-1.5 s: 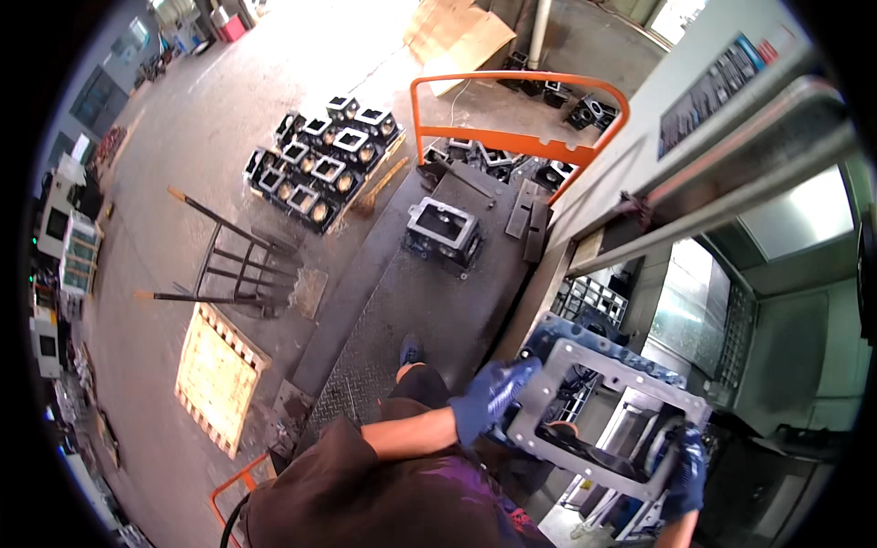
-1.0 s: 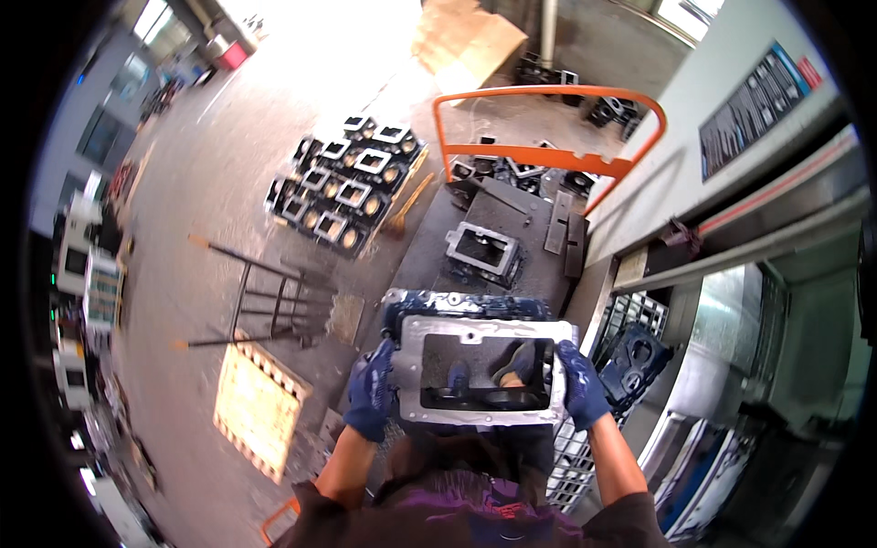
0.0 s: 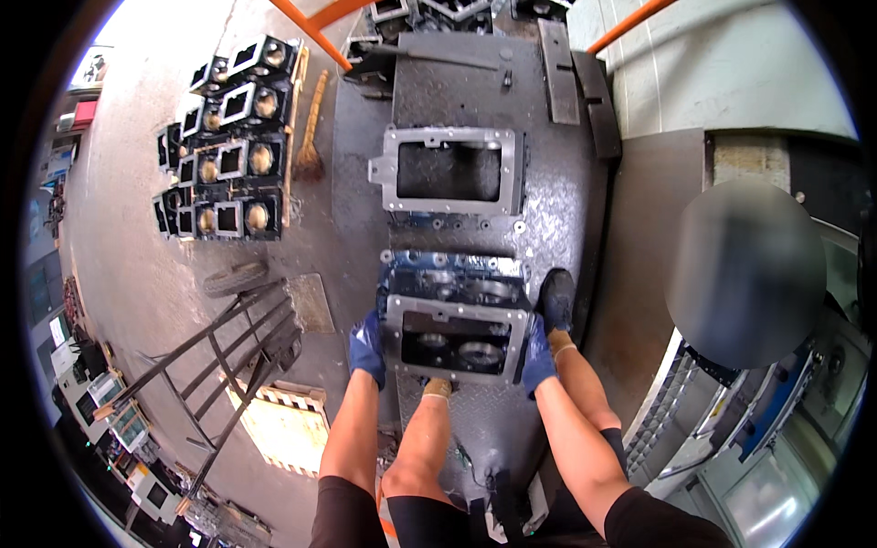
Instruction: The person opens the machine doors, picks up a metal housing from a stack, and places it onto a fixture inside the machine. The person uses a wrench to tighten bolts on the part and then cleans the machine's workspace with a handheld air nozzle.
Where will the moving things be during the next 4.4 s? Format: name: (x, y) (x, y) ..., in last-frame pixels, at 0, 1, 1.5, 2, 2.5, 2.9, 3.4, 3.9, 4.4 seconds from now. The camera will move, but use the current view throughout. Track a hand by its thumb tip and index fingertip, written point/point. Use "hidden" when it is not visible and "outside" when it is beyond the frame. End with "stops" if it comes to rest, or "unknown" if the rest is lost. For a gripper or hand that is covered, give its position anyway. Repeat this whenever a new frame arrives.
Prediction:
dark blue metal housing: (455, 322) (476, 271) stops
green air blow gun with long nozzle: hidden hidden hidden hidden hidden (463, 466) (463, 466) (457, 446) outside
left hand: (373, 309)/(382, 312) (377, 442)/(378, 457) (649, 385)/(606, 408) (624, 536)/(618, 525) (580, 504)/(583, 489) (695, 433)/(689, 431) (534, 499)/(521, 492) (505, 446)/(488, 435) outside
right hand: (540, 322)/(518, 322) (639, 437)/(630, 440) outside/(555, 544) outside (538, 542)/(541, 533) (417, 521)/(411, 517) (428, 468)/(416, 465) (447, 430)/(449, 430) outside

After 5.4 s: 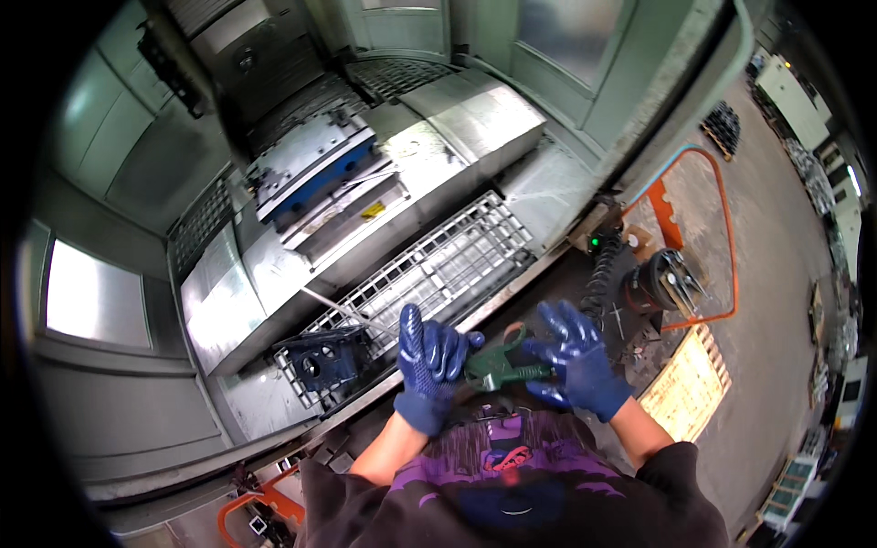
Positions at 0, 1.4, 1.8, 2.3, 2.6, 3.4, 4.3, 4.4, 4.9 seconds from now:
green air blow gun with long nozzle: (491, 366) (408, 149) (400, 148) (380, 159) (394, 159) (336, 192) (338, 199) (349, 199) (364, 195)
left hand: (409, 307)/(424, 362) (313, 237)/(322, 245) (318, 359)/(318, 363) (255, 234)/(267, 239) (300, 332)/(310, 332) (283, 322)/(293, 325) (273, 313)/(280, 320) (273, 312)/(280, 317) (273, 289)/(279, 289)
right hand: (536, 376)/(533, 343) (426, 176)/(427, 158) (416, 174)/(423, 164) (395, 181)/(405, 169) (412, 180)/(416, 170) (359, 209)/(361, 201) (358, 215)/(362, 205) (369, 217)/(375, 206) (383, 215)/(388, 204)

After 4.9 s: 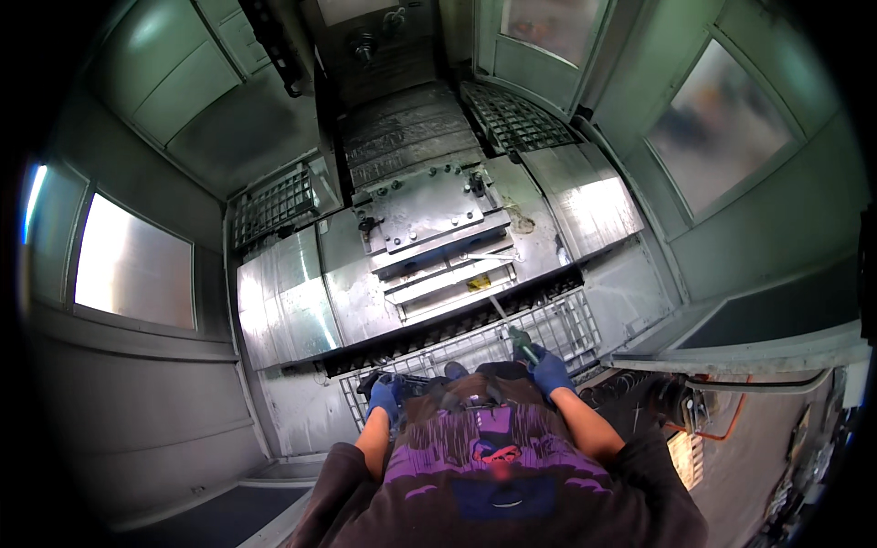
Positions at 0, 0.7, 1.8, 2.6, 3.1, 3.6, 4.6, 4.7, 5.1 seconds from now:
green air blow gun with long nozzle: (523, 345) (512, 325) (495, 226) (491, 261) (536, 271) (532, 269) (493, 275) (482, 275) (465, 277)
left hand: (398, 378)/(404, 380) (393, 409)/(396, 413) (428, 407)/(434, 409) (452, 418)/(446, 423) (422, 387)/(430, 392) (417, 376)/(425, 384) (414, 410)/(423, 413) (415, 416)/(423, 419) (410, 430)/(417, 432)
right hand: (531, 361)/(532, 346) (520, 343)/(523, 330) (502, 241)/(505, 235) (501, 268)/(497, 261) (541, 289)/(537, 281) (535, 288)/(536, 280) (500, 291)/(504, 287) (493, 293)/(497, 288) (474, 294)/(478, 290)

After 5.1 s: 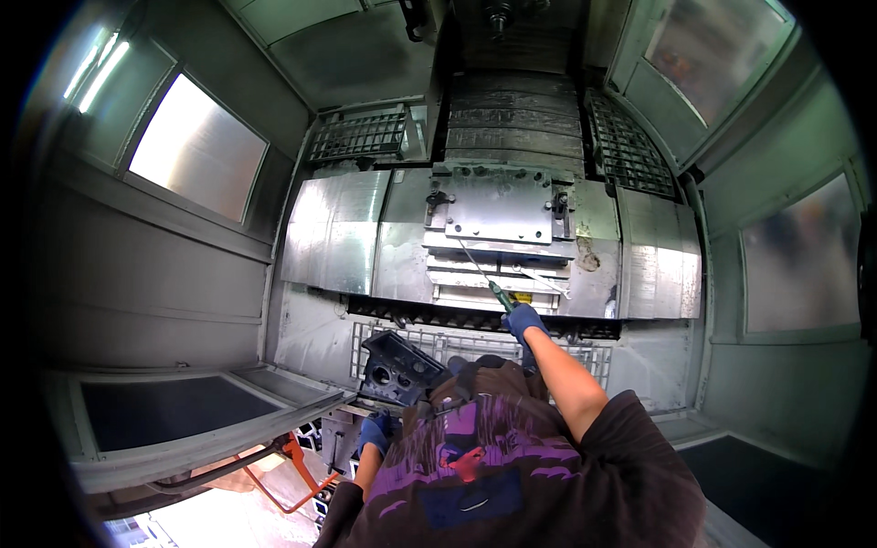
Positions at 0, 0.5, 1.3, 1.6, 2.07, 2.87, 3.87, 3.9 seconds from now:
green air blow gun with long nozzle: (503, 297) (536, 311) (545, 336) (581, 344) (563, 323) (550, 293) (488, 282) (487, 282)
left hand: (386, 408)/(392, 413) (393, 393)/(401, 400) (393, 383)/(394, 391) (388, 368)/(392, 375) (383, 375)/(388, 382) (404, 404)/(412, 410) (322, 430)/(317, 434) (322, 429)/(316, 433)
right hand: (503, 318)/(510, 315) (533, 330)/(535, 324) (544, 357)/(549, 347) (570, 364)/(576, 355) (556, 343)/(560, 344) (548, 311)/(554, 313) (487, 298)/(496, 298) (487, 299)/(496, 298)

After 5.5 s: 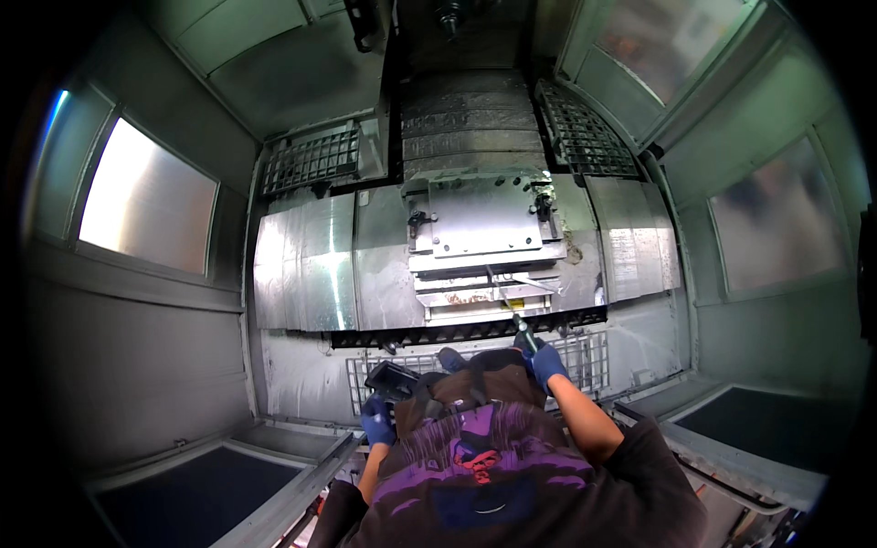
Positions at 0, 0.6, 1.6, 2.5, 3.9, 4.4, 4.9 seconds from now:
green air blow gun with long nozzle: (526, 334) (554, 326) (564, 279) (562, 253) (544, 234) (528, 233) (510, 243)
left hand: (377, 398)/(383, 400) (363, 382)/(369, 387) (421, 433)/(422, 434) (435, 423)/(437, 427) (452, 473)/(440, 472) (451, 459)/(450, 465) (440, 474)/(438, 477)
right hand: (522, 350)/(527, 346) (555, 345)/(559, 340) (566, 296)/(569, 292) (559, 271)/(565, 276) (540, 250)/(546, 256) (526, 250)/(529, 255) (511, 259)/(514, 263)

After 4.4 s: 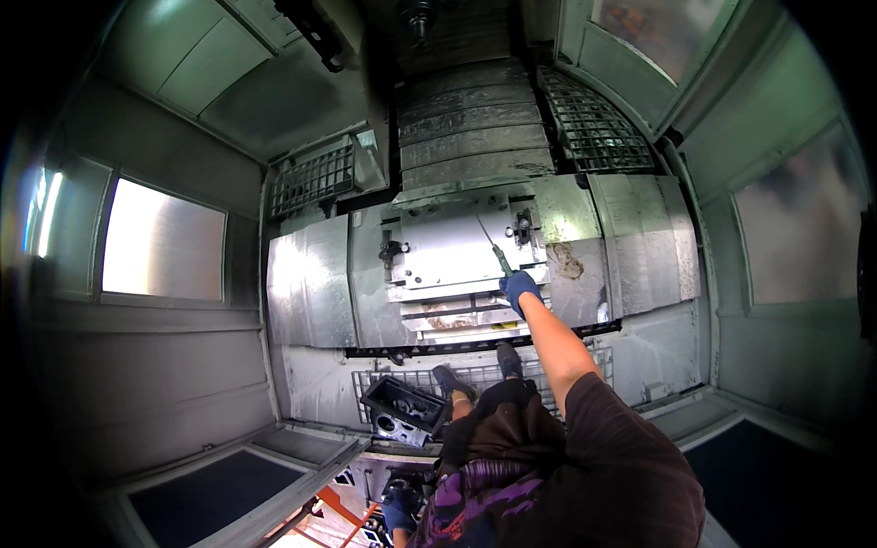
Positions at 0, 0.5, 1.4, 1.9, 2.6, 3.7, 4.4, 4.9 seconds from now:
green air blow gun with long nozzle: (502, 260) (483, 272) (500, 334) (492, 331) (448, 291) (469, 276) (479, 318) (499, 363)
left hand: (406, 488)/(407, 491) (407, 494)/(406, 496) (386, 480)/(395, 481) (370, 467)/(381, 468) (373, 489)/(383, 492) (357, 472)/(358, 475) (376, 467)/(370, 465) (359, 426)/(369, 434)
right hand: (498, 281)/(504, 284) (484, 290)/(488, 294) (499, 341)/(502, 339) (501, 342)/(501, 341) (445, 310)/(455, 308) (463, 295)/(467, 297) (475, 332)/(476, 331) (500, 378)/(502, 369)

